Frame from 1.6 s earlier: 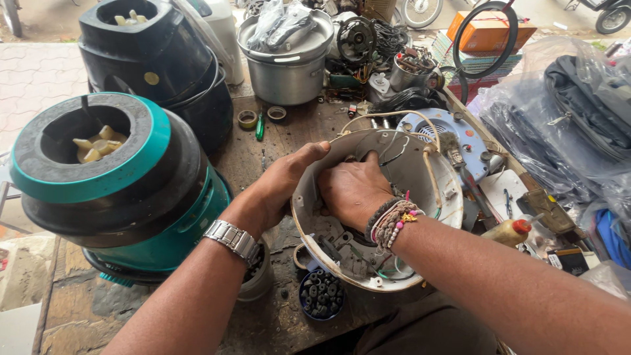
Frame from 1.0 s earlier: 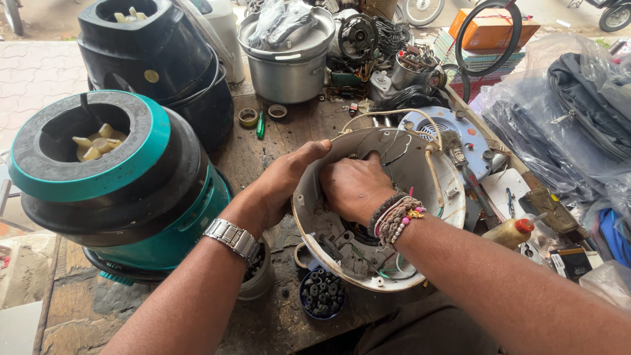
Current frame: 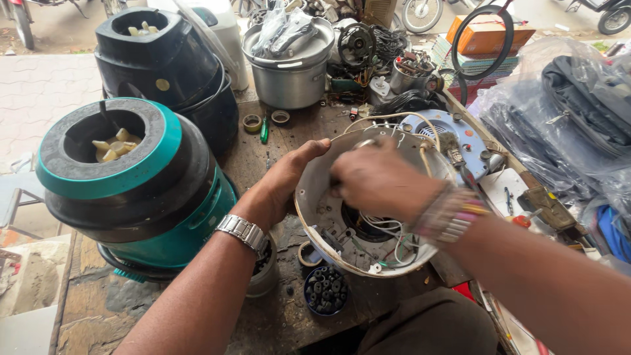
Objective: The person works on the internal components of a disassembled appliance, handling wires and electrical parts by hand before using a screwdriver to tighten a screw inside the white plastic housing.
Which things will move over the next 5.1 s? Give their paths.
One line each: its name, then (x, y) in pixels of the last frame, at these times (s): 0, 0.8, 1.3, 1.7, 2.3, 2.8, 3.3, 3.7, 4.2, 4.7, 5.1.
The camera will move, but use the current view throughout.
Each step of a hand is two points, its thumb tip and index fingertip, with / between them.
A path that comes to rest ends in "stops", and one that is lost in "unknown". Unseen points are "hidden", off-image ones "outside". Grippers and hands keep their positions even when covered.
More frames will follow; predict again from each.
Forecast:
black and orange handled screwdriver: hidden hidden hidden (576, 87) (380, 135) (374, 143) (362, 147) (348, 147) (333, 150) (338, 152) (342, 149)
right hand: (340, 192)/(344, 187) (439, 247)/(443, 229) (423, 237)/(423, 219) (515, 161)/(557, 127) (359, 144)/(387, 67) (366, 144)/(380, 82) (357, 148)/(365, 88) (327, 152)/(339, 87) (322, 148)/(315, 86) (321, 151)/(319, 87) (322, 147)/(325, 87)

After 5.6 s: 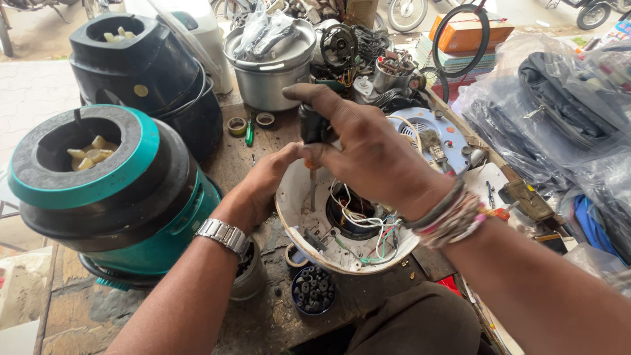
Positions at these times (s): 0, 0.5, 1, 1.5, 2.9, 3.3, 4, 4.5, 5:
right hand: (305, 153)/(294, 90) (305, 147)/(302, 81) (302, 147)/(291, 89) (307, 149)/(300, 82) (302, 150)/(294, 90) (302, 147)/(301, 86) (306, 148)/(294, 82) (304, 148)/(305, 83) (301, 150)/(302, 79)

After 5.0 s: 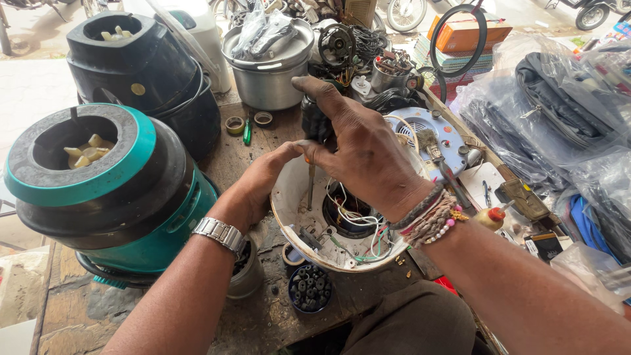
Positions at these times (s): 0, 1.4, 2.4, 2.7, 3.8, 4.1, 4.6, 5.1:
white plastic appliance housing with motor and wires: (348, 202) (345, 183) (345, 211) (336, 205) (332, 209) stops
black and orange handled screwdriver: (314, 148) (466, 118) (504, 212) (509, 241) (435, 224) (444, 228) (441, 228) (461, 241)
left hand: (296, 145)/(310, 155) (317, 108)/(351, 95) (372, 285)/(365, 285) (366, 280)/(359, 281) (372, 281)/(365, 277) (373, 279)/(365, 279) (374, 279)/(367, 280) (376, 286)/(372, 281)
right hand: (299, 148)/(300, 78) (482, 110)/(515, 39) (486, 209)/(520, 148) (486, 235)/(518, 190) (429, 223)/(462, 180) (439, 229)/(480, 185) (437, 234)/(468, 193) (459, 248)/(476, 221)

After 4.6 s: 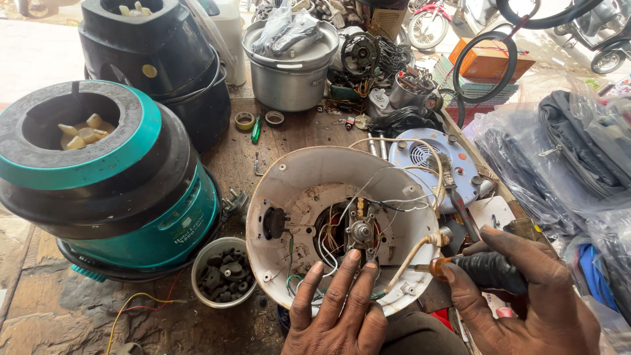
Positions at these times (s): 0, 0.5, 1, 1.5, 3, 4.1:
white plastic appliance housing with motor and wires: (342, 230) (345, 231) (363, 265) (358, 266) stops
black and orange handled screwdriver: (461, 268) (481, 286) (496, 302) outside (498, 345) (494, 346)
left hand: (379, 312)/(370, 311) (380, 320)/(375, 312) (423, 204)/(390, 157) (442, 202)/(372, 212) (448, 203)/(386, 202) (448, 206)/(386, 204)
right hand: (455, 274)/(497, 235) (479, 293)/(501, 267) (484, 309)/(537, 288) outside (474, 337)/(532, 323) (466, 344)/(529, 320)

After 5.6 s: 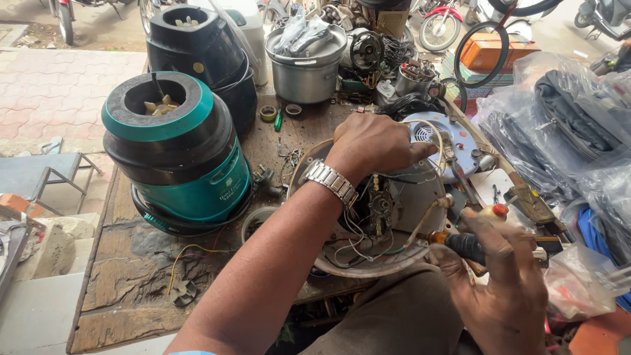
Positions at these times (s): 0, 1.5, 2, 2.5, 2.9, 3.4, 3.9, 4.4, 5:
right hand: (438, 252)/(474, 213) (439, 259)/(457, 219) (431, 253)/(470, 215) (441, 251)/(475, 213) (439, 251)/(479, 213) (432, 255)/(468, 216) (438, 259)/(468, 222) (437, 254)/(475, 215) (434, 259)/(460, 227)

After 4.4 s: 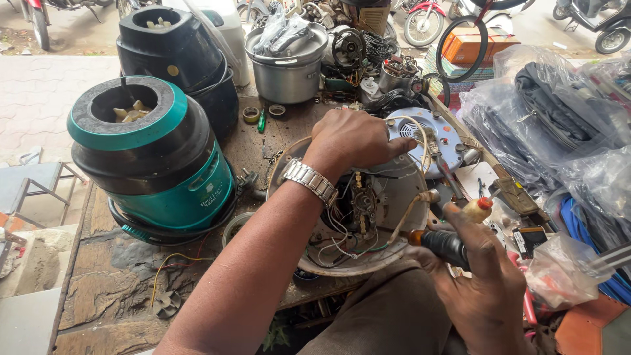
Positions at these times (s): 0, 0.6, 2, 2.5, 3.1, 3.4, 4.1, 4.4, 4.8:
right hand: (419, 251)/(454, 210) (415, 257)/(439, 224) (416, 253)/(443, 221) (415, 251)/(445, 207) (416, 257)/(438, 219) (412, 247)/(444, 207) (411, 248)/(441, 216) (416, 254)/(440, 213) (419, 248)/(446, 209)

